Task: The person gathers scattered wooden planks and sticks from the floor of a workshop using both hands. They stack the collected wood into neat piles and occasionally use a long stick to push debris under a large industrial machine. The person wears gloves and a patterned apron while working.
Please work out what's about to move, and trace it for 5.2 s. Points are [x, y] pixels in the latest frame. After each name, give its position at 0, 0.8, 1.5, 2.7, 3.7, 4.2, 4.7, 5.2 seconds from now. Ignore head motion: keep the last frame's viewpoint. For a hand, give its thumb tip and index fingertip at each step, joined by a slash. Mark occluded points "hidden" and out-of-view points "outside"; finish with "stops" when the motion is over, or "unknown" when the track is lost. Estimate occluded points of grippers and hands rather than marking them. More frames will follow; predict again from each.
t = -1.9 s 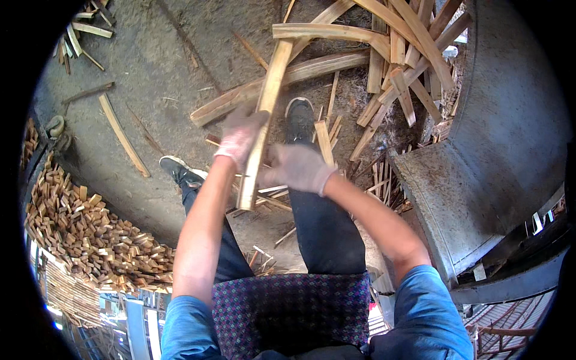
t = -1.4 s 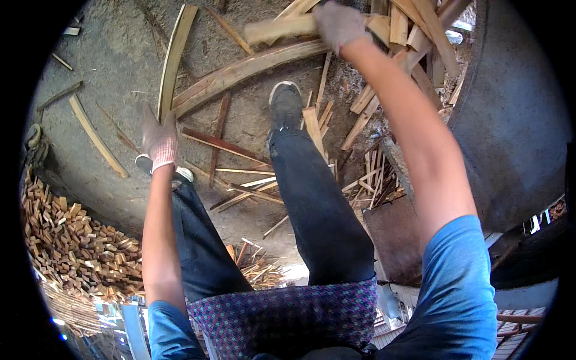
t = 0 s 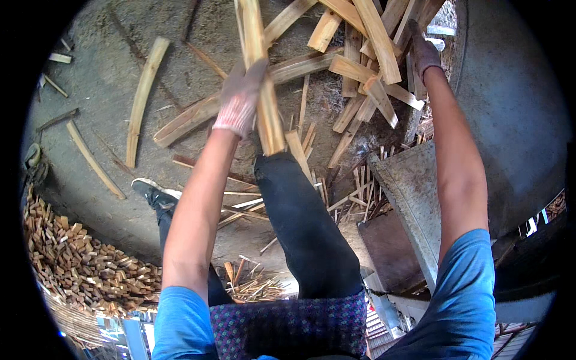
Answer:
bundle of wooden planks: [373, 45] [360, 76] [298, 88] [272, 93] [203, 163] [157, 331] [139, 272] [117, 278]
curved plank with bark edge: [259, 72] hidden hidden [126, 117] stops
left hand: [265, 62]/[261, 68] [310, 39]/[310, 40] [251, 60]/[252, 59] [250, 60]/[255, 62] [212, 80]/[229, 78] [162, 230]/[204, 209] [168, 169]/[199, 155] [151, 169]/[186, 154]
right hand: [404, 24]/[418, 41] [374, 28]/[369, 39] [347, 29]/[362, 35] [317, 34]/[312, 46] [274, 67]/[269, 64] [241, 195]/[235, 194] [194, 132]/[204, 148] [172, 161]/[194, 170]

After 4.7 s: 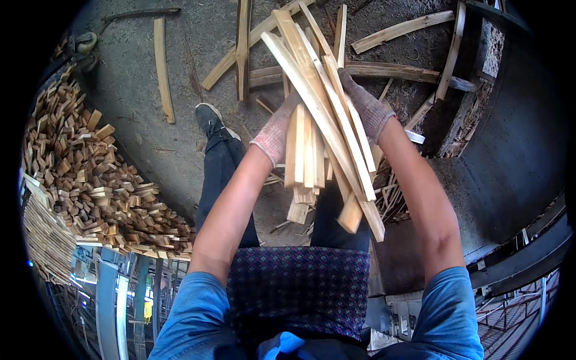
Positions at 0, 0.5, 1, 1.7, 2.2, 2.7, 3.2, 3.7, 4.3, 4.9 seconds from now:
bundle of wooden planks: [317, 121] [315, 112] [281, 93] [297, 108] [318, 108] [312, 113] [313, 111] [309, 113] [310, 112] [307, 148]
dark reddish-brown plank: hidden hidden hidden hidden [397, 73] [283, 60] [206, 69] stops
short flat wooden board: hidden hidden hidden hidden hidden [302, 104] [315, 104] [366, 142] hidden hidden
left hand: [298, 85]/[313, 92] [290, 76]/[307, 85] [263, 90]/[273, 87] [276, 111]/[285, 109] [291, 134]/[301, 136] [295, 123]/[307, 123] [291, 120]/[303, 120] [279, 126]/[291, 124] [292, 126]/[304, 124] [300, 155]/[308, 146]
right hand: [343, 67]/[321, 88] [332, 74]/[321, 96] [298, 83]/[331, 87] [326, 99]/[322, 104] [358, 99]/[375, 97] [325, 93]/[319, 72] [331, 71]/[360, 74] [365, 128]/[360, 131] [317, 100]/[332, 96] [325, 119]/[316, 122]

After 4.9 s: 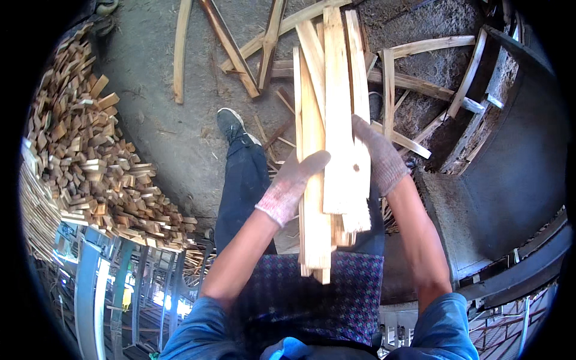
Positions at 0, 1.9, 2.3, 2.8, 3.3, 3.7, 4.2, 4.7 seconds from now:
bundle of wooden planks: [331, 144] [157, 248] [147, 239] [147, 239] hidden hidden hidden hidden
small bundle of pale planks: hidden hidden hidden hidden [333, 74] [361, 80] [333, 95] [342, 88]
curved pale plank with knot: [469, 74] [469, 74] [469, 74] [469, 74] [469, 74] [469, 74] [466, 82] [392, 65]
left hand: [328, 150]/[330, 143] [157, 250]/[156, 248] [163, 246]/[166, 247] [254, 209]/[250, 196] [340, 105]/[325, 97] [360, 84]/[359, 80] [338, 108]/[334, 110] [356, 106]/[343, 100]
right hand: [353, 118]/[340, 121] [171, 257]/[157, 246] [257, 204]/[255, 181] [364, 157]/[380, 150] [377, 101]/[388, 100] [368, 51]/[377, 50] [448, 91]/[455, 103] [373, 131]/[383, 113]

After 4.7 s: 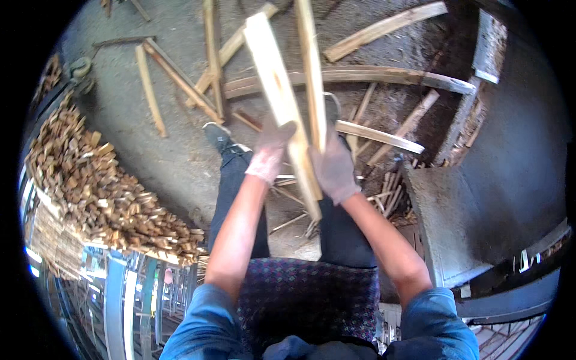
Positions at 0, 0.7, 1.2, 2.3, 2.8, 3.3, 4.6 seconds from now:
small bundle of pale planks: [281, 108] [210, 147] [188, 154] [193, 151] [190, 149] [221, 129] [255, 119]
curved tan plank: [229, 49] [239, 45] [206, 76] [217, 81] [204, 71] stops
curved pale plank with knot: [312, 76] [191, 135] [161, 154] [172, 149] [186, 144] [223, 118] [272, 114]
narrow pale wooden slat: [378, 136] [378, 136] [378, 136] [378, 136] [378, 136] [378, 136] [367, 132]
left hand: [293, 125]/[287, 118] [227, 164]/[223, 157] [200, 162]/[207, 159] [210, 159]/[214, 156] [209, 168]/[210, 165] [226, 152]/[238, 144] [259, 149]/[257, 144]
right hand: [317, 146]/[329, 124] [252, 36]/[248, 24] [234, 56]/[238, 41] [210, 112]/[222, 113] [351, 42]/[371, 45] [297, 124]/[306, 117] [344, 165]/[355, 165]

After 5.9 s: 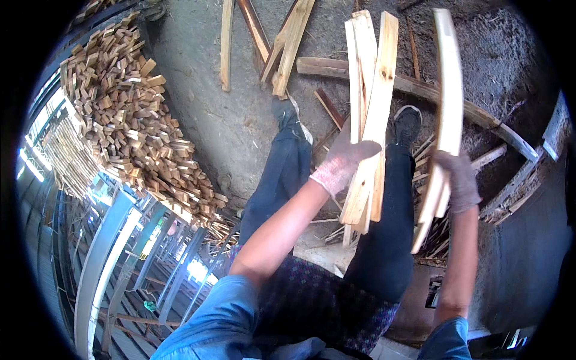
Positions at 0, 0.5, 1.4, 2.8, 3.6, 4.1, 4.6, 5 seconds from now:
small bundle of pale planks: [369, 121] [343, 168] [242, 160] [163, 196] stops
thin pale curved slat: [226, 43] [226, 43] [226, 43] [226, 43] [223, 88] [210, 115] [235, 126] [173, 181]
curved tan plank: [292, 45] [292, 45] [292, 45] [292, 45] [289, 52] [292, 60] [269, 82] [351, 238]
curved plank with bark edge: [281, 40] [281, 40] [281, 40] [281, 40] [280, 51] [281, 54] [252, 83] [313, 229]
dark reddish-brown plank: [255, 31] [255, 31] [255, 31] [255, 31] [255, 31] [255, 31] [264, 71] [320, 206]
left hand: [378, 147]/[370, 125] [338, 189]/[334, 153] [248, 241]/[260, 189] [233, 169]/[232, 157] [242, 104]/[248, 99] [236, 160]/[249, 150] [267, 165]/[273, 167] [225, 227]/[234, 226]
right hand: [435, 152]/[436, 148] [350, 181]/[353, 174] [265, 225]/[287, 206] [341, 84]/[356, 93] [297, 37]/[309, 44] [288, 56]/[317, 43] [288, 93]/[295, 85] [366, 224]/[371, 217]

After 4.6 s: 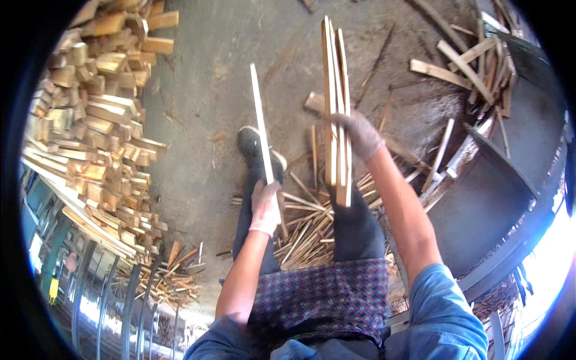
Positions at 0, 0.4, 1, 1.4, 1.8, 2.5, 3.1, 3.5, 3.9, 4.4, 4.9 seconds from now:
thin pale curved slat: [264, 139] [274, 196] [123, 298] [82, 277] [84, 234] hidden hidden hidden hidden hidden hidden
curved tan plank: [345, 117] [413, 195] [421, 183] [458, 193] [421, 247] [335, 313] [333, 306] [326, 304] [323, 307] outside outside
curved plank with bark edge: [337, 112] [408, 191] [414, 188] [446, 189] [413, 250] [309, 320] [333, 304] [332, 305] [328, 306] outside outside
dark reddish-brown plank: [328, 103] [406, 195] [409, 192] [439, 187] [408, 258] [300, 324] [338, 302] [339, 300] [333, 303] outside outside
left hand: [275, 184]/[275, 186] [284, 244]/[282, 243] [189, 292]/[194, 274] [110, 271]/[117, 261] [122, 217]/[114, 204] outside/[331, 358] outside/[326, 355] outside/[323, 346] [324, 314]/[330, 300] [296, 219]/[295, 197] [288, 204]/[284, 182]
right hand: [331, 126]/[331, 120] [404, 209]/[396, 208] [425, 218]/[421, 220] [429, 230]/[423, 229] [389, 299]/[386, 293] outside outside outside/[279, 345] [263, 357]/[266, 342] outside [203, 266]/[200, 260]

